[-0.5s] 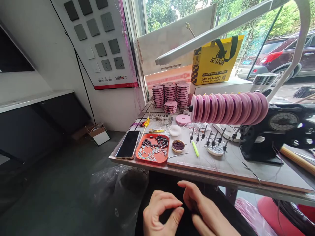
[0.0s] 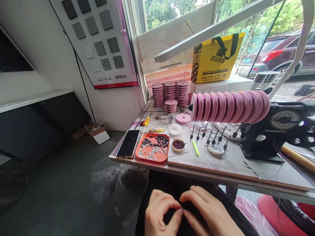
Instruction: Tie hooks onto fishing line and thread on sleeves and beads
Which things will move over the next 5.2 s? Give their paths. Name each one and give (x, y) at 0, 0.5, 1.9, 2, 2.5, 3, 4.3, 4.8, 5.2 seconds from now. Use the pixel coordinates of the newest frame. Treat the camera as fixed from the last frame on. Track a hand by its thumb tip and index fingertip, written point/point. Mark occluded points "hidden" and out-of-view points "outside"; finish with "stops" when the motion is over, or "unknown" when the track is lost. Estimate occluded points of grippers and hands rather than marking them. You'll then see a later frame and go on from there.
right hand: (189, 209)/(182, 207) (187, 206)/(187, 213) (191, 209)/(188, 217) (191, 208)/(187, 216) (191, 209)/(187, 216) (190, 209)/(188, 216) (189, 210)/(185, 217) (185, 207)/(187, 217) (184, 207)/(190, 220)

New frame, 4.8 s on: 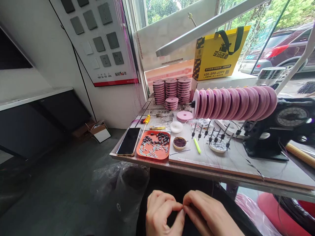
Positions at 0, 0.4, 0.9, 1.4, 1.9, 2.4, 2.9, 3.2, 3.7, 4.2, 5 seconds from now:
thin fishing line: (183, 206) (183, 206) (182, 201) (181, 203) (179, 205) (179, 205) (178, 207) (181, 203) (182, 205) (186, 196) (185, 197)
small gray sleeve: hidden hidden hidden hidden hidden hidden hidden hidden hidden (175, 187) (182, 196)
left hand: (178, 206)/(181, 213) (180, 205)/(182, 209) (179, 208)/(179, 185) (176, 201)/(177, 208) (176, 201)/(176, 210) (173, 204)/(176, 207) (166, 207)/(173, 212) (163, 171)/(165, 169) (160, 148)/(164, 151) (181, 189)/(173, 185) (181, 199)/(178, 185)
right hand: (185, 204)/(188, 214) (185, 204)/(191, 217) (185, 199)/(192, 209) (185, 201)/(190, 211) (182, 205)/(181, 210) (182, 203)/(183, 212) (182, 204)/(183, 215) (184, 201)/(188, 213) (184, 203)/(189, 215) (191, 197)/(191, 205) (186, 195)/(188, 206)

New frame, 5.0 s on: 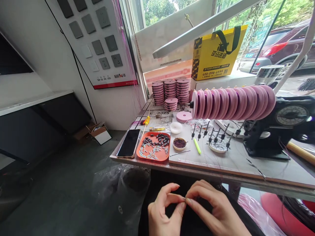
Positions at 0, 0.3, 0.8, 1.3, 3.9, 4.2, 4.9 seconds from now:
thin fishing line: (186, 199) (186, 201) (187, 160) (187, 162) (224, 153) (201, 181) (197, 181)
left hand: (182, 201)/(179, 187) (187, 204)/(182, 184) (188, 191)/(194, 187) (183, 189)/(190, 183) (186, 183)/(194, 177) unknown
right hand: (187, 198)/(189, 208) (186, 202)/(187, 211) (189, 158)/(189, 164) (189, 160)/(190, 167) (224, 154)/(230, 162) (205, 180)/(207, 188) (199, 179)/(202, 187)

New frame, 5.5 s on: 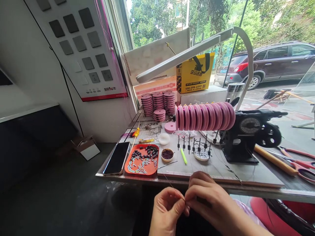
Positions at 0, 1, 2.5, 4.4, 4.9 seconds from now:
thin fishing line: (180, 193) (195, 202) (189, 203) hidden hidden
small gray sleeve: (186, 204) (196, 205) (189, 205) hidden hidden
left hand: (185, 200)/(183, 198) (194, 205)/(198, 216) (190, 203)/(192, 213) unknown
right hand: (181, 197)/(188, 212) (197, 197)/(194, 202) (190, 199)/(186, 202) (210, 203)/(205, 205) unknown

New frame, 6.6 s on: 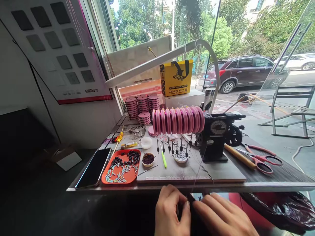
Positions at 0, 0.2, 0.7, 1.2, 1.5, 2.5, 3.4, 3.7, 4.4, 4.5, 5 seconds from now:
thin fishing line: (192, 194) (185, 199) (175, 181) (185, 195) (199, 201) (185, 185) (196, 198) (188, 194) (194, 195) (193, 194) (185, 187)
small gray sleeve: (190, 199) (186, 201) (190, 201) (194, 202) (196, 202) hidden (193, 200) (192, 199) (191, 196) (190, 195) hidden
left hand: (186, 201)/(189, 212) (184, 197)/(186, 207) (176, 195)/(188, 197) (185, 200)/(188, 206) (193, 207)/(193, 204) (188, 194)/(191, 204) (189, 203)/(188, 201) (188, 197)/(191, 203) (186, 199)/(184, 194) (190, 202)/(187, 201) (183, 196)/(189, 202)
right hand: (204, 210)/(193, 209) (181, 190)/(180, 198) (174, 175)/(174, 181) (196, 201)/(192, 212) (204, 221)/(197, 224) (188, 177)/(191, 184) (200, 216)/(191, 217) (191, 200)/(191, 210) (196, 212)/(188, 214) (194, 214)/(189, 220) (181, 186)/(182, 187)

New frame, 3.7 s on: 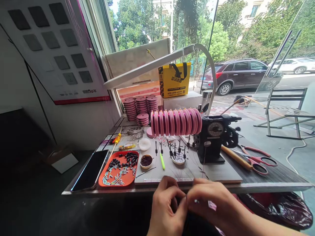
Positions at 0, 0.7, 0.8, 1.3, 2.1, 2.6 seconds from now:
thin fishing line: (187, 197) (192, 198) (191, 197) (183, 189) (173, 185) (189, 200)
left hand: (187, 199)/(190, 206) (184, 201)/(183, 197) (188, 204)/(186, 203) (181, 198)/(187, 205) (179, 201)/(189, 203) (183, 207)/(182, 205)
right hand: (189, 202)/(190, 213) (194, 214)/(186, 217) (193, 217)/(187, 223) (180, 189)/(180, 189) (172, 181)/(175, 185) (192, 222)/(184, 221)

